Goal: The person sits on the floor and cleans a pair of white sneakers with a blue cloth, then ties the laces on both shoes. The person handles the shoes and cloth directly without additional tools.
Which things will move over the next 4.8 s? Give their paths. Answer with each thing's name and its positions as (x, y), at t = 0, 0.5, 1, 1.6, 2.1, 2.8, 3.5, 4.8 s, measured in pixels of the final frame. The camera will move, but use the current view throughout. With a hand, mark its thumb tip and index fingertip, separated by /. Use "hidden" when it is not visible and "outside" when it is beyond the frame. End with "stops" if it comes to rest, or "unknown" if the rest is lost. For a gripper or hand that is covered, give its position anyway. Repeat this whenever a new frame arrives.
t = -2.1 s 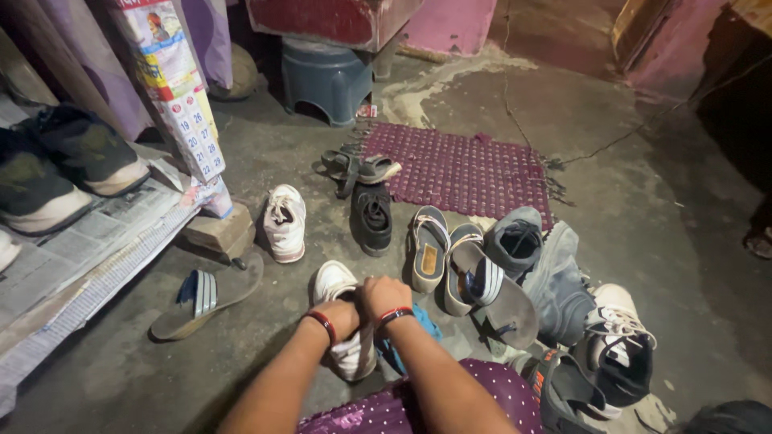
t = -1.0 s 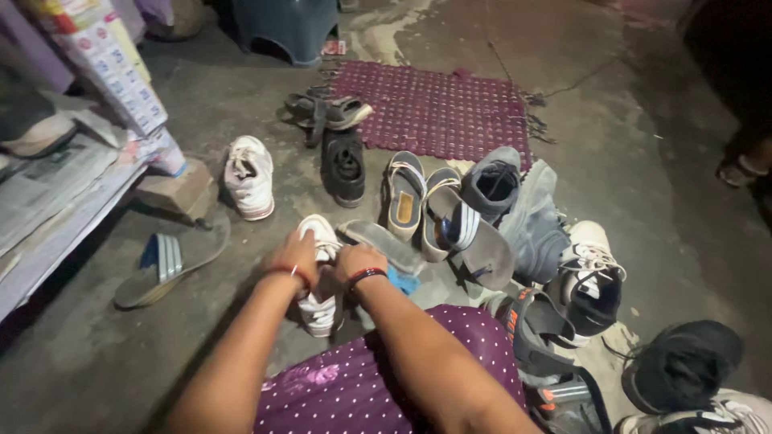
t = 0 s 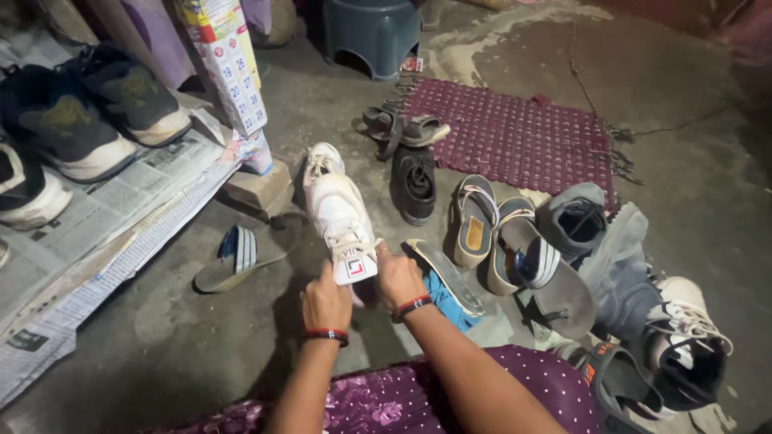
white sneaker: (343, 231) (378, 235) (422, 233) (344, 298) (338, 306) (331, 295) (344, 309) (341, 285)
blue cloth: (448, 301) (448, 301) (448, 301) (448, 301) (433, 310) (462, 258) (404, 249) hidden
left hand: (341, 280)/(334, 269) (348, 253)/(297, 237) (365, 259)/(350, 225) (329, 302)/(326, 311) (318, 294)/(309, 290) (411, 311)/(390, 275) (340, 301)/(344, 293) (332, 328)/(338, 288)
right hand: (383, 267)/(383, 255) (373, 255)/(371, 238) (393, 232)/(388, 224) (375, 268)/(379, 244) (449, 331)/(463, 319) (496, 208)/(477, 214) (429, 234)/(428, 220) (347, 327)/(348, 320)

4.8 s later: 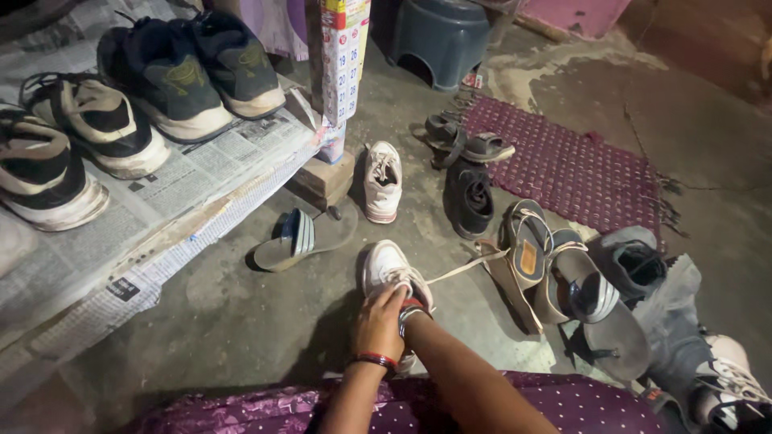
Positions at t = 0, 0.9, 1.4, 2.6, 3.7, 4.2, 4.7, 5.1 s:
white sneaker: (392, 283) (415, 246) (414, 266) (419, 303) (414, 309) (448, 259) (510, 238) (498, 229)
blue cloth: hidden hidden (697, 172) (313, 277) (408, 267) (490, 262) (545, 271) (624, 255)
left hand: (392, 324)/(404, 286) (396, 275)/(406, 270) (398, 283)/(365, 262) (267, 270)/(270, 262) (393, 263)/(390, 238) (455, 262)/(440, 243) (488, 286)/(480, 261) (508, 245)/(533, 216)
right hand: (387, 325)/(387, 318) (431, 303)/(414, 287) (641, 240)/(679, 207) (428, 320)/(444, 343) (413, 333)/(419, 294) (460, 267)/(444, 261) (566, 244)/(515, 231) (552, 253)/(503, 233)

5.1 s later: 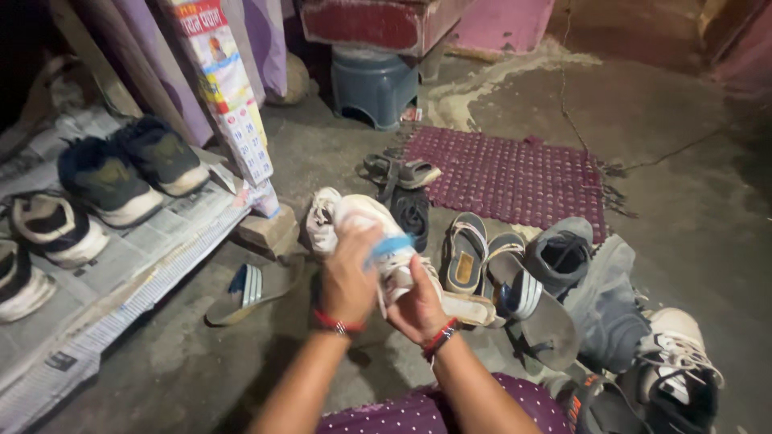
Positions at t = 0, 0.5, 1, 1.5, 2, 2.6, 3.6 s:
white sneaker: (376, 245) (381, 242) (389, 252) (421, 240) (416, 248) (416, 248) (442, 225)
blue cloth: (388, 248) (403, 251) (366, 245) (375, 182) (403, 191) (408, 197) (381, 219)
left hand: (372, 258)/(383, 228) (390, 238)/(401, 224) (366, 175)/(367, 166) (350, 157)/(344, 158) (409, 184)/(393, 178) (430, 190)/(412, 190) (398, 238)/(378, 213)
right hand: (417, 256)/(378, 248) (417, 251)/(380, 239) (432, 238)/(379, 237) (470, 233)/(418, 219) (439, 240)/(404, 226) (448, 237)/(408, 223) (500, 231)/(453, 208)

